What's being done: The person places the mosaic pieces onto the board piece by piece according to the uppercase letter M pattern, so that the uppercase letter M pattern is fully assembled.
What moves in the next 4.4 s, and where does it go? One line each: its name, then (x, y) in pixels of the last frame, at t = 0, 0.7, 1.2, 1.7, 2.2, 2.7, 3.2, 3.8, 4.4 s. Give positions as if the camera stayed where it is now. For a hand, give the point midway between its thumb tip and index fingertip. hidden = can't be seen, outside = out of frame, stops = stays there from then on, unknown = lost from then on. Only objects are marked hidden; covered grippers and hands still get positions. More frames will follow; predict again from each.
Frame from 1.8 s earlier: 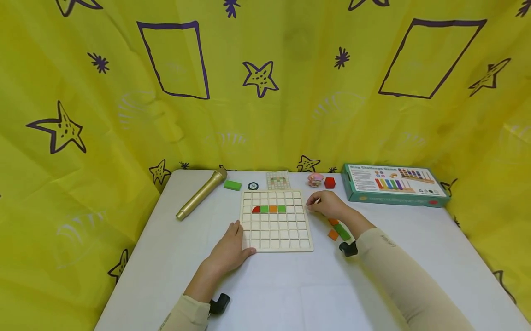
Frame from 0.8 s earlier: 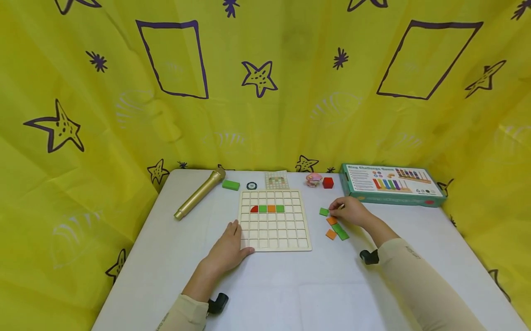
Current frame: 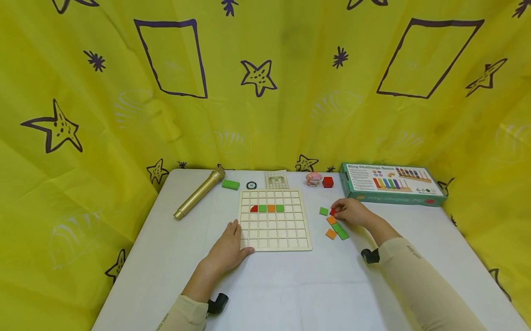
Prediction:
red quarter-circle mosaic piece: (334, 211) (331, 207) (321, 202) (310, 200) (301, 201) (295, 202) (291, 205) stops
right hand: (337, 214) (333, 210) (325, 204) (315, 201) (305, 201) (300, 203) (295, 205) (292, 207) (293, 209)

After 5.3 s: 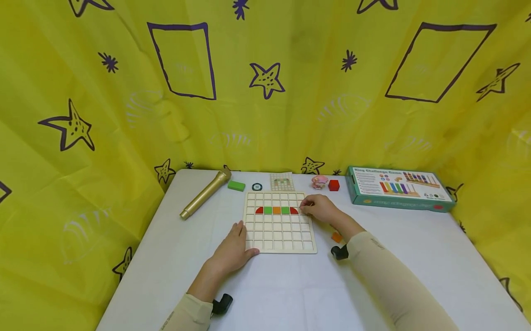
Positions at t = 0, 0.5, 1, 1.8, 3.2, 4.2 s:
green square mosaic piece: (329, 215) (329, 215) (329, 215) (329, 214) (293, 210) (263, 215)
right hand: (304, 209) (319, 210) (329, 214) (334, 215) (298, 209) (268, 213)

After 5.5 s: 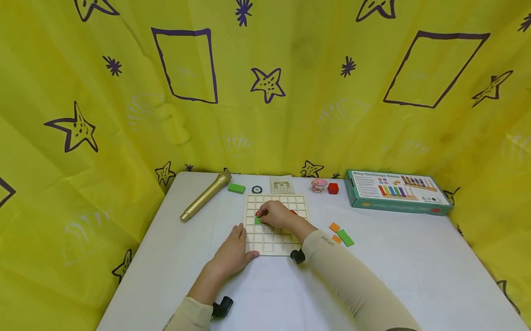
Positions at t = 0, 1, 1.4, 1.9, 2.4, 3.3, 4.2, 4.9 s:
right hand: (262, 220) (279, 220) (292, 221) (305, 223) (317, 224) (337, 229) (345, 234) (343, 234)

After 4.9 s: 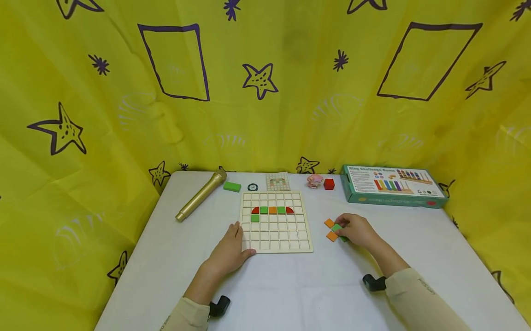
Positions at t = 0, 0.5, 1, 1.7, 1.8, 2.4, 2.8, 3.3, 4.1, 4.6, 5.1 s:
green square mosaic piece: (336, 228) (334, 224) (318, 218) (292, 214) (289, 214) (280, 215) (275, 217) stops
right hand: (339, 230) (336, 225) (321, 219) (296, 214) (294, 213) (284, 215) (279, 215) (276, 217) (276, 218) (277, 217) (289, 216)

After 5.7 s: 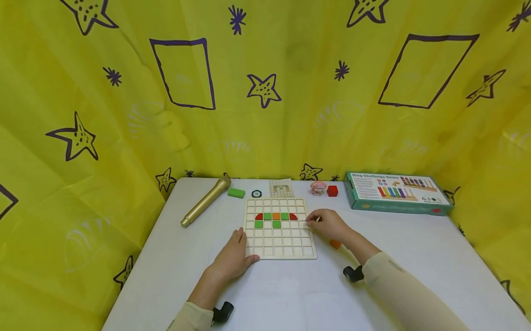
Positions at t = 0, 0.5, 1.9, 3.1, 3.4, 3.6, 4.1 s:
green square mosaic piece: hidden hidden (347, 242) (345, 236) (338, 230) (334, 227) (315, 222)
right hand: (311, 224) (325, 230) (349, 244) (349, 238) (342, 231) (336, 227) (318, 221)

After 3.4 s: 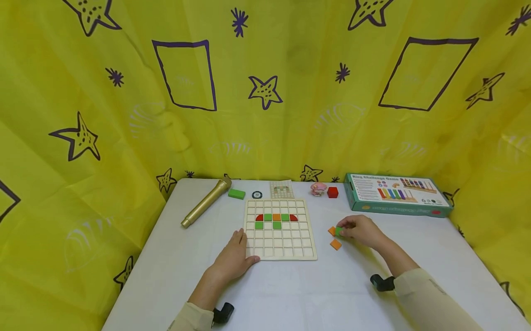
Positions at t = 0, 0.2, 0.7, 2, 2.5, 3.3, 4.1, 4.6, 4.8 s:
green square mosaic piece: (339, 231) (334, 228) (315, 222) (294, 224) stops
right hand: (342, 232) (337, 228) (318, 222) (298, 224) (298, 225) (301, 223) (323, 231) (334, 237) (337, 239)

